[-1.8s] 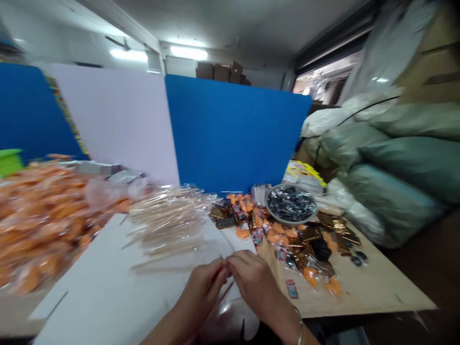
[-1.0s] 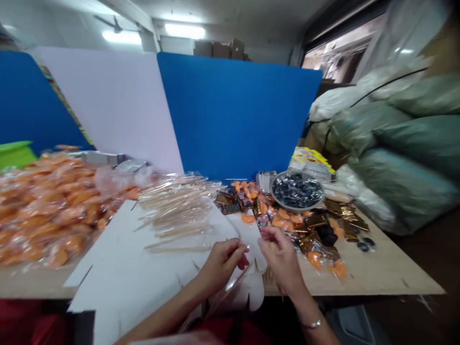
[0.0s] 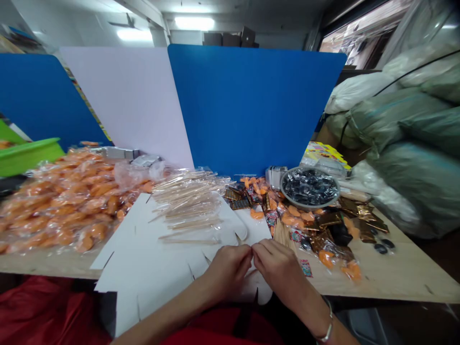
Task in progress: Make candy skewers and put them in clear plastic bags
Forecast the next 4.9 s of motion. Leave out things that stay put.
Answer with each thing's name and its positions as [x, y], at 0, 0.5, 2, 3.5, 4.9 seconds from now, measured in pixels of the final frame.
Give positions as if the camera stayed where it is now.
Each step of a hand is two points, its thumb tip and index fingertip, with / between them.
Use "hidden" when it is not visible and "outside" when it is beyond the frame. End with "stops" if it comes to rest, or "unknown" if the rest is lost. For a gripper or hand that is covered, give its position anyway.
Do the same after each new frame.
bunch of wooden skewers: [241, 281] [237, 287] [243, 283] [240, 278] [238, 295]
clear plastic bag: [241, 284] [237, 287] [243, 283] [240, 276] [238, 295]
left hand: [250, 259]/[248, 270] [253, 259]/[257, 264] [257, 253]/[262, 258] [257, 252]/[258, 252] [252, 267]/[254, 275]
right hand: [256, 251]/[254, 259] [259, 251]/[255, 257] [281, 238]/[276, 239] [266, 255]/[257, 254] [255, 286]/[248, 271]

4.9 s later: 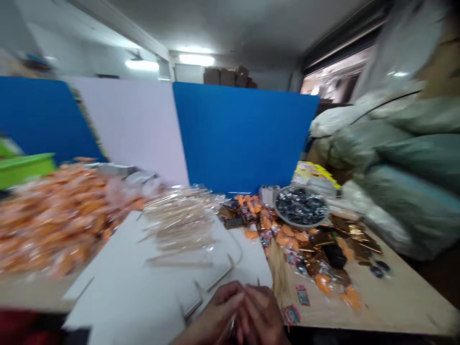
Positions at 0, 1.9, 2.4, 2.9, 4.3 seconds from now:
bunch of wooden skewers: [230, 329] [178, 276] stops
clear plastic bag: [230, 329] [178, 276] stops
clear plastic bag: hidden hidden hidden [218, 276] [229, 298]
right hand: [249, 319]/[241, 299] [280, 265]/[282, 277] unknown

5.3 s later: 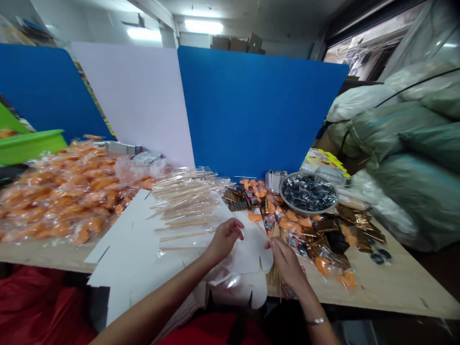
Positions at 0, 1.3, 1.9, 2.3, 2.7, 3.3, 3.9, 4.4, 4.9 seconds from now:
bunch of wooden skewers: [267, 237] [264, 235] [285, 249] [281, 237] [241, 274] [243, 269] [250, 268] [239, 269] [237, 283]
clear plastic bag: [223, 265] [228, 264] [240, 274] [239, 281] [240, 275] [241, 271] [249, 270] [238, 271] [237, 283]
left hand: [237, 236]/[242, 230] [247, 233]/[248, 234] [270, 246]/[270, 259] [268, 231]/[267, 245] [263, 230]/[264, 243] [260, 231]/[266, 233] [264, 236]/[273, 238] [261, 227]/[263, 238] [266, 234]/[272, 241]
right hand: [273, 243]/[266, 249] [281, 244]/[274, 247] [274, 250]/[274, 259] [269, 250]/[262, 235] [273, 254]/[263, 224] [268, 230]/[261, 225] [272, 229]/[268, 231] [308, 214]/[305, 214] [271, 235]/[265, 236]

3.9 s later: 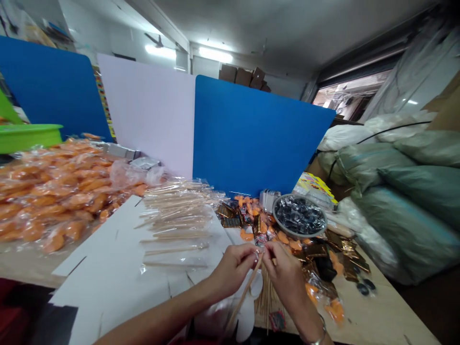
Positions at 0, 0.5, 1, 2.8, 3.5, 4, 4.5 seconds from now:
bunch of wooden skewers: [246, 289] [235, 289] [232, 305] [170, 268] [167, 271] stops
clear plastic bag: [244, 291] [234, 291] [232, 305] [170, 268] [167, 271] stops
bunch of wooden skewers: hidden hidden hidden hidden [271, 279] [270, 298] [289, 249]
clear plastic bag: hidden hidden hidden hidden [234, 293] [225, 289] [215, 283]
left hand: [260, 256]/[268, 259] [258, 247]/[258, 258] [262, 254]/[267, 262] [206, 260]/[208, 262] [232, 290]/[241, 282] unknown
right hand: [268, 250]/[264, 251] [302, 237]/[299, 236] [266, 255]/[260, 256] [286, 266]/[286, 274] [272, 269]/[275, 278] [273, 272]/[273, 277] [280, 256]/[274, 257]

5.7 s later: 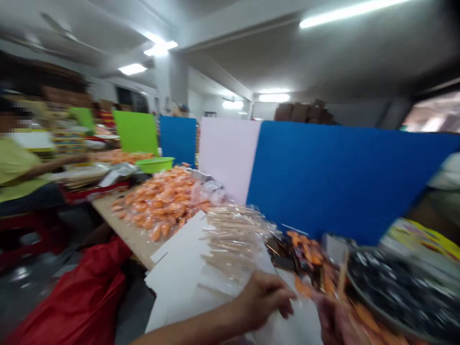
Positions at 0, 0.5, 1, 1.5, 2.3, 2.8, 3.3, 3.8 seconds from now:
bunch of wooden skewers: [341, 287] [375, 330] [378, 330] [298, 313] [265, 338] [267, 323] [268, 312] [271, 308]
clear plastic bag: [270, 324] [273, 308] [267, 315] [273, 333] [264, 339] [267, 323] [266, 316] [269, 312]
single wooden skewer: hidden hidden hidden hidden [298, 305] [337, 301] [354, 289] [358, 286]
left hand: [296, 298]/[296, 310] [281, 287]/[280, 300] [283, 290]/[284, 299] [301, 314]/[301, 321] [311, 306]/[302, 301] [305, 300]/[303, 282] [300, 291]/[301, 279] [299, 292]/[301, 282]
right hand: [334, 294]/[307, 288] [351, 317]/[348, 313] [354, 318]/[351, 316] [330, 304]/[324, 281] [322, 299]/[321, 284] [382, 285]/[355, 283] [379, 285]/[359, 287] [369, 272]/[354, 276]

